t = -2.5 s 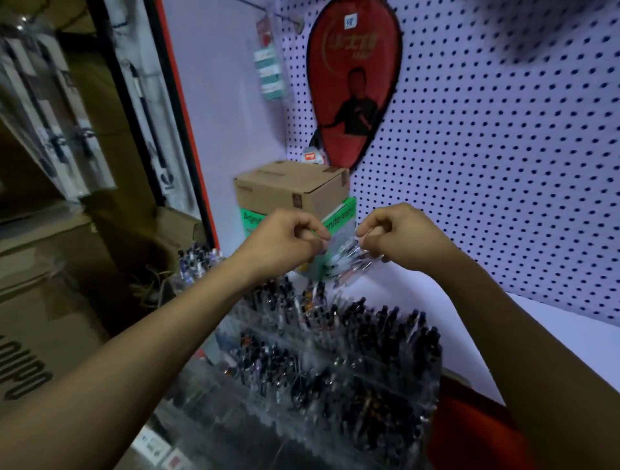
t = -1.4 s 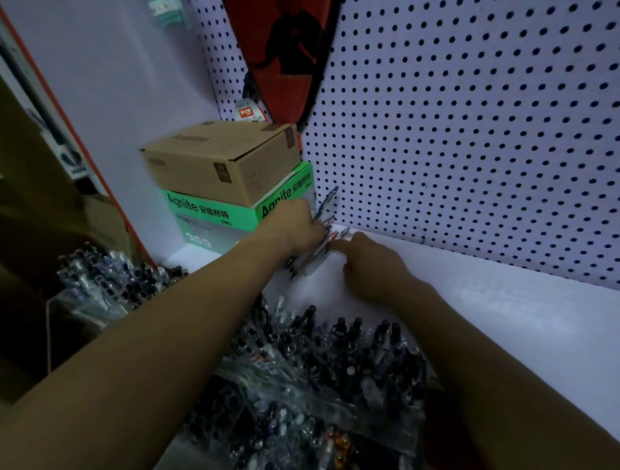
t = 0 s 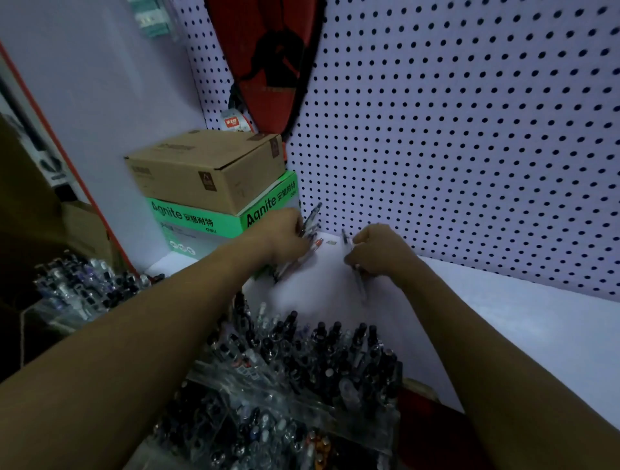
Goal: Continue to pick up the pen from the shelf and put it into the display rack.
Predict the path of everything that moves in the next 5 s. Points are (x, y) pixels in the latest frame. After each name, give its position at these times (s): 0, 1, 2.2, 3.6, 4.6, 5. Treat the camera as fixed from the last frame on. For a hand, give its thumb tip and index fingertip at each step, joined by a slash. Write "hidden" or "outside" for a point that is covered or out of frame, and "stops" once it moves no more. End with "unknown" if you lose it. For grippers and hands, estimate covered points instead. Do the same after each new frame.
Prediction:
clear pen with dark top: (306, 227) (23, 346) (106, 397) hidden hidden hidden
grey pen with black top: (355, 266) (72, 318) (104, 408) hidden hidden hidden
pink pen: hidden hidden hidden (294, 261) (346, 285) (362, 271)
left hand: (306, 241)/(299, 235) (28, 340)/(13, 348) (102, 405)/(120, 382) (270, 244)/(279, 242) (304, 265)/(302, 255) (310, 268)/(295, 272)
right hand: (352, 258)/(355, 254) (45, 286)/(66, 259) (129, 367)/(112, 386) (326, 256)/(319, 257) (331, 266)/(343, 261) (351, 261)/(356, 261)

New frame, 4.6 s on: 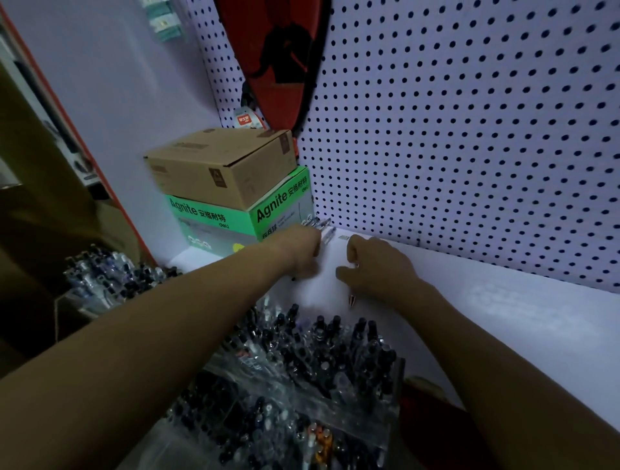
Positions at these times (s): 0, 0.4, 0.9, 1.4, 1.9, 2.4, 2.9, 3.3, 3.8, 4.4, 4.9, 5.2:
clear and white pen: hidden (332, 258) (253, 192) (73, 261) (47, 342) (113, 383) hidden hidden hidden hidden hidden hidden
pink pen: (353, 283) (369, 269) (315, 240) (66, 290) (18, 353) (52, 371) (51, 438) hidden hidden hidden hidden hidden
left hand: (313, 262)/(312, 253) (318, 266)/(304, 269) (256, 209)/(256, 204) (90, 285)/(84, 296) (75, 346)/(52, 363) (102, 379)/(112, 380) (111, 404)/(129, 394) (74, 420)/(124, 402) (47, 360)/(51, 349) (274, 239)/(277, 246) (309, 252)/(306, 248) (323, 276)/(315, 269)
right hand: (340, 264)/(352, 259) (360, 259)/(366, 259) (318, 224)/(320, 197) (113, 257)/(117, 178) (66, 303)/(66, 284) (96, 317)/(104, 317) (128, 362)/(118, 380) (126, 373)/(125, 368) (125, 330)/(108, 336) (333, 226)/(330, 232) (367, 264)/(368, 266) (369, 266)/(369, 271)

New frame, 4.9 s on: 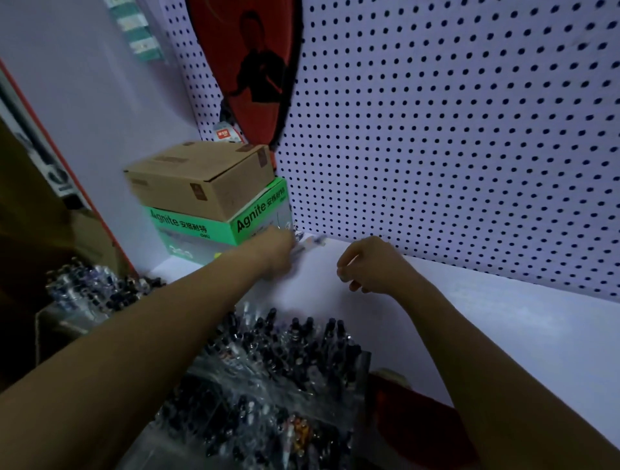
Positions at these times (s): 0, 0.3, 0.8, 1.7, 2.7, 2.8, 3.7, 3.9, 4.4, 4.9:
pen with orange top: hidden (312, 273) (293, 240) (284, 222) (29, 403) (28, 413) (30, 403) (32, 394) (10, 381) (82, 392)
grey pen with maroon top: hidden hidden (298, 274) (332, 251) (91, 343) (91, 353) (116, 356) (140, 357) (91, 341) (71, 356)
left hand: (288, 260)/(285, 256) (302, 282)/(294, 276) (287, 251)/(280, 253) (274, 234)/(277, 231) (23, 427)/(38, 411) (23, 440)/(34, 431) outside/(2, 441) outside (20, 379)/(14, 382) (86, 393)/(92, 385)
right hand: (340, 270)/(342, 272) (343, 272)/(343, 276) (327, 263)/(314, 242) (325, 238)/(330, 237) (48, 360)/(51, 361) (48, 373)/(51, 372) (79, 351)/(87, 377) (91, 346)/(102, 364) (30, 307)/(68, 335) (43, 347)/(80, 340)

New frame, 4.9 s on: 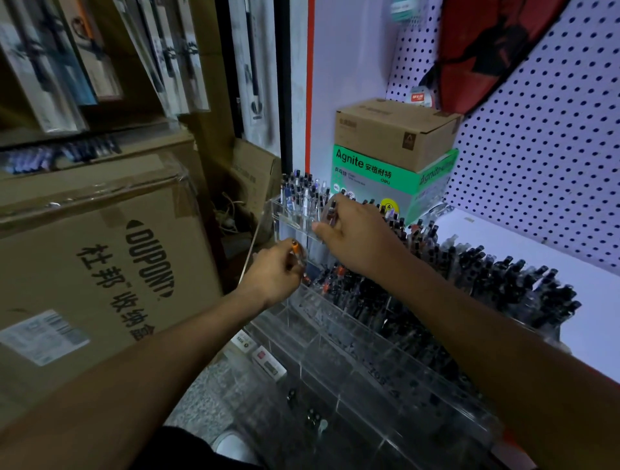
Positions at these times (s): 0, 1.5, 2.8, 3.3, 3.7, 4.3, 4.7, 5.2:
pen with orange top: (296, 264) (313, 273) hidden hidden hidden hidden hidden hidden
grey pen with maroon top: (327, 231) (323, 268) hidden hidden hidden hidden hidden hidden
grey pen with black clicker: hidden hidden hidden hidden hidden (452, 220) (456, 224) (491, 196)
blue and grey pen: hidden hidden hidden hidden hidden (456, 225) (461, 231) (509, 193)
left hand: (299, 265)/(303, 261) (312, 263)/(313, 268) (304, 279)/(312, 244) (377, 202)/(385, 199) (434, 198)/(440, 205) (450, 226)/(437, 221) (453, 232)/(444, 228) (506, 194)/(488, 205)
right hand: (312, 219)/(330, 223) (334, 255)/(330, 261) (353, 257)/(347, 253) (424, 199)/(417, 196) (483, 215)/(483, 207) (501, 242)/(495, 236) (501, 239)/(501, 251) (536, 170)/(531, 181)

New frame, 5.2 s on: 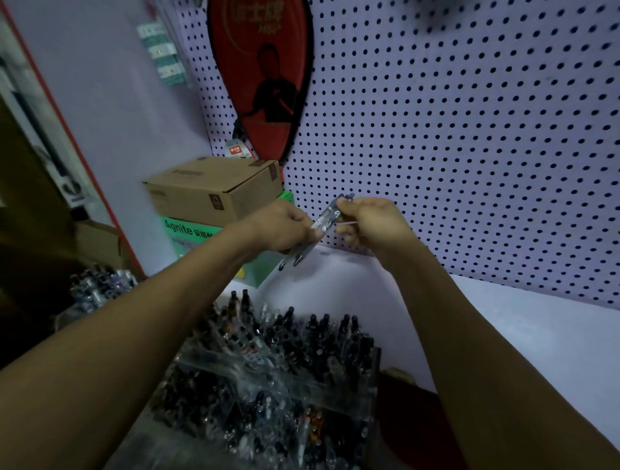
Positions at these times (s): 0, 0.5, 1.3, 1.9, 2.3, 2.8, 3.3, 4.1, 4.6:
grey pen with black clicker: (306, 238) (185, 284) (56, 396) outside outside outside outside (18, 430) (13, 425)
blue and grey pen: (322, 230) (216, 282) (105, 326) (59, 357) (68, 356) (52, 354) (54, 355) (119, 384) (116, 367)
left hand: (319, 232)/(306, 248) (188, 267)/(194, 272) (73, 388)/(105, 379) (12, 407)/(62, 414) (21, 399)/(63, 408) (9, 396)/(40, 412) (2, 394)/(19, 424) (20, 433)/(57, 418) (17, 426)/(38, 449)
right hand: (338, 202)/(337, 214) (191, 221)/(201, 227) (107, 286)/(115, 283) (44, 330)/(38, 328) (44, 335)/(56, 333) (44, 352)/(48, 344) (50, 347)/(48, 344) (47, 377)/(43, 375) (52, 352)/(57, 361)

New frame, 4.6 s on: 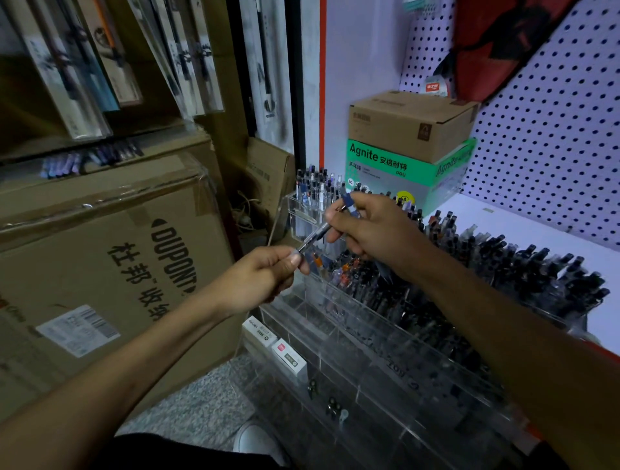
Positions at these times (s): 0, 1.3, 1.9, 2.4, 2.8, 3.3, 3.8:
grey pen with black clicker: (300, 251) (294, 223) (312, 252) (311, 255) hidden hidden hidden
blue and grey pen: (366, 236) (326, 225) (335, 244) (329, 253) hidden hidden hidden
left hand: (300, 253)/(306, 272) (305, 224)/(293, 203) (315, 255)/(312, 258) (312, 263)/(315, 240) (322, 263)/(329, 243) (340, 274)/(330, 243) (328, 278)/(332, 244)
right hand: (330, 212)/(329, 220) (325, 210)/(330, 198) (340, 233)/(340, 235) (338, 249)/(333, 250) (357, 266)/(353, 267) (356, 266)/(364, 264) (360, 276)/(356, 262)

